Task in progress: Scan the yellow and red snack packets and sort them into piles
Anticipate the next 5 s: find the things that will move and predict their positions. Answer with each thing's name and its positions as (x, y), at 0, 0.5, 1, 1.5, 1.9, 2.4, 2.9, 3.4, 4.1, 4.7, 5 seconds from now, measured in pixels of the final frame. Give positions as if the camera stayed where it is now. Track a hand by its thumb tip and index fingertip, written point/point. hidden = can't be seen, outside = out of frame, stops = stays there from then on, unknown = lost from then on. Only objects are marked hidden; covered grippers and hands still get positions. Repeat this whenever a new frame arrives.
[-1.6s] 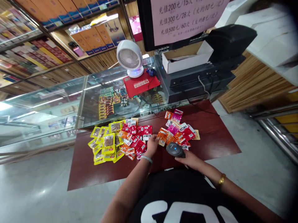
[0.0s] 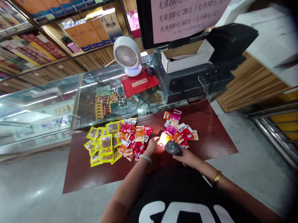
handheld barcode scanner: (173, 149) (173, 147) (180, 143) (174, 139) (173, 140) (181, 131) (179, 133) (180, 136) (182, 139) (170, 136) (169, 136)
orange snack packet: (164, 139) (140, 130) (142, 127) (142, 127) (142, 127) (142, 127) (142, 127) (142, 127) (142, 127) hidden hidden
magenta snack packet: (172, 128) (172, 128) (171, 128) (162, 136) (151, 135) (138, 134) (138, 134) (138, 134) (138, 134) hidden hidden
orange snack packet: (167, 115) (167, 115) (167, 115) (167, 115) (167, 115) (167, 115) (163, 122) (154, 132) (133, 130) (133, 130) hidden
red and white snack packet: hidden hidden hidden (171, 125) (171, 125) (171, 125) (171, 125) (171, 125) (172, 124) (153, 128) (142, 130)
left hand: (162, 138)/(162, 140) (138, 132)/(134, 128) (170, 133)/(166, 130) (164, 140)/(159, 138) (150, 132)/(145, 127) (166, 116)/(165, 117) (158, 122)/(155, 124) (146, 132)/(144, 135) (167, 124)/(166, 124) unknown
right hand: (172, 157)/(171, 151) (173, 156)/(171, 149) (177, 150)/(176, 145) (172, 146)/(171, 143) (171, 147)/(169, 139) (178, 137)/(177, 134) (177, 139)/(175, 134) unknown

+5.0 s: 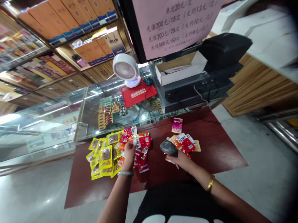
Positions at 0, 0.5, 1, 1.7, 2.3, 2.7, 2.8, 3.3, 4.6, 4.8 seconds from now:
handheld barcode scanner: (169, 148) (187, 144) (187, 145) (172, 158) (187, 161) (182, 160) (181, 161) (177, 165) (174, 168) (176, 168)
magenta snack packet: (177, 125) (177, 125) (158, 132) (130, 143) (129, 146) stops
orange snack packet: hidden hidden hidden (176, 144) (176, 144) (174, 146) (174, 146) (167, 153) (137, 144) (137, 144)
left hand: (136, 144)/(133, 145) (175, 128)/(169, 126) unknown
right hand: (167, 156)/(166, 153) (182, 150)/(182, 147) (183, 151)/(182, 148) (170, 167)/(168, 158) (183, 169)/(185, 166) (180, 169)/(182, 166) (179, 169)/(181, 166) (175, 176)/(176, 169) (173, 179)/(173, 169) (175, 177)/(175, 170)

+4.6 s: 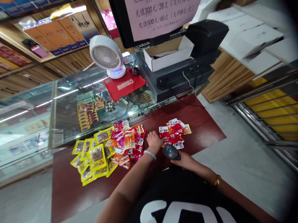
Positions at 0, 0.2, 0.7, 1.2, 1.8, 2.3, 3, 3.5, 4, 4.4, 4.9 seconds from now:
handheld barcode scanner: (171, 152) (172, 151) (170, 149) (165, 148) (172, 149) (173, 144) (171, 145) (183, 146) (180, 144) (178, 145) (184, 144)
red and white snack packet: (164, 133) (165, 133) (158, 134) (148, 135) (123, 141) stops
orange snack packet: hidden hidden (165, 136) (165, 136) (165, 136) (164, 139) (130, 139) (157, 136) stops
red and white snack packet: hidden hidden hidden hidden hidden hidden (176, 136) (176, 136) (169, 140) (160, 142) (147, 143)
left hand: (164, 137)/(157, 134) (165, 136)/(160, 132) (155, 137)/(152, 133) (149, 138)/(147, 137) (161, 143)/(159, 141) (162, 144)/(161, 144) (128, 146)/(124, 144) (174, 141)/(170, 139) (169, 143)/(166, 141) (149, 138)/(145, 134) unknown
right hand: (171, 161)/(170, 153) (173, 160)/(172, 154) (171, 157)/(170, 151) (165, 157)/(164, 149) (172, 158)/(171, 151) (171, 152)/(171, 148) (170, 154)/(169, 149) (182, 152)/(180, 148) (179, 152)/(178, 148) (177, 153)/(177, 149) (182, 151)/(182, 148)

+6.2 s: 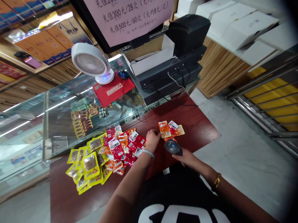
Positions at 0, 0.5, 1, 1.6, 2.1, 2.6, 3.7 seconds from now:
handheld barcode scanner: (173, 147) (175, 145) (167, 146) (177, 146) (172, 147) (169, 149) (168, 151)
orange snack packet: (164, 129) (159, 129) (146, 135) (143, 135) stops
red and white snack packet: (173, 128) (173, 128) (173, 128) (172, 127) (159, 130) (134, 134) (133, 137)
orange snack packet: hidden hidden hidden hidden (169, 135) (169, 135) (153, 139)
left hand: (161, 132)/(157, 132) (160, 131)/(157, 130) (146, 137)/(142, 137) (170, 131)/(165, 126) (156, 132)/(154, 132) (140, 137)/(134, 134) (152, 138)/(148, 138)
right hand: (171, 156)/(172, 151) (173, 153)/(174, 150) (165, 154)/(166, 152) (175, 154)/(176, 152) (171, 155)/(171, 151) (169, 158)/(168, 152) (168, 161)/(167, 155)

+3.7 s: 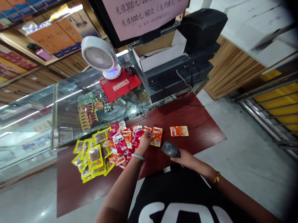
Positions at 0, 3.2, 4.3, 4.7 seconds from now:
handheld barcode scanner: (170, 150) (162, 149) (165, 148) (165, 149)
red and white snack packet: (137, 134) (137, 134) (138, 129) (145, 128)
orange snack packet: (156, 136) (145, 138) (162, 129) (162, 129)
left hand: (155, 136)/(152, 135) (143, 138)/(142, 140) (147, 136)/(143, 130) (150, 133)/(146, 132)
right hand: (170, 159)/(170, 153) (163, 158)/(160, 150) (165, 158)/(164, 150) (165, 159)/(164, 151)

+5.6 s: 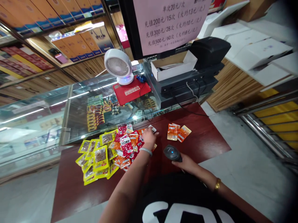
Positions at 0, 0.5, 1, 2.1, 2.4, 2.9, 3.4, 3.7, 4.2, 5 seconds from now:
handheld barcode scanner: (172, 154) (171, 152) (172, 155) (171, 155) (169, 155) (167, 155) (167, 155) (166, 156) (168, 159) (171, 155)
orange snack packet: hidden hidden hidden hidden (148, 158) (148, 158) (148, 158) (148, 158) (152, 158) (157, 158)
red and white snack packet: (151, 130) (157, 135) (169, 135) (172, 135) stops
red and white snack packet: hidden hidden (144, 140) (169, 143) (179, 144) stops
red and white snack packet: hidden hidden hidden hidden hidden (146, 149) (152, 153) (150, 152) (168, 144) (173, 143)
left hand: (158, 133)/(154, 129) (155, 137)/(153, 137) (165, 137)/(163, 134) unknown
right hand: (171, 163)/(171, 155) (170, 161)/(169, 154) (171, 164)/(171, 157) (170, 163)/(169, 156) (169, 165)/(168, 157) (167, 165)/(166, 157) (166, 166)/(165, 157) (166, 166)/(165, 159) (168, 169)/(166, 159) (170, 164)/(169, 160)

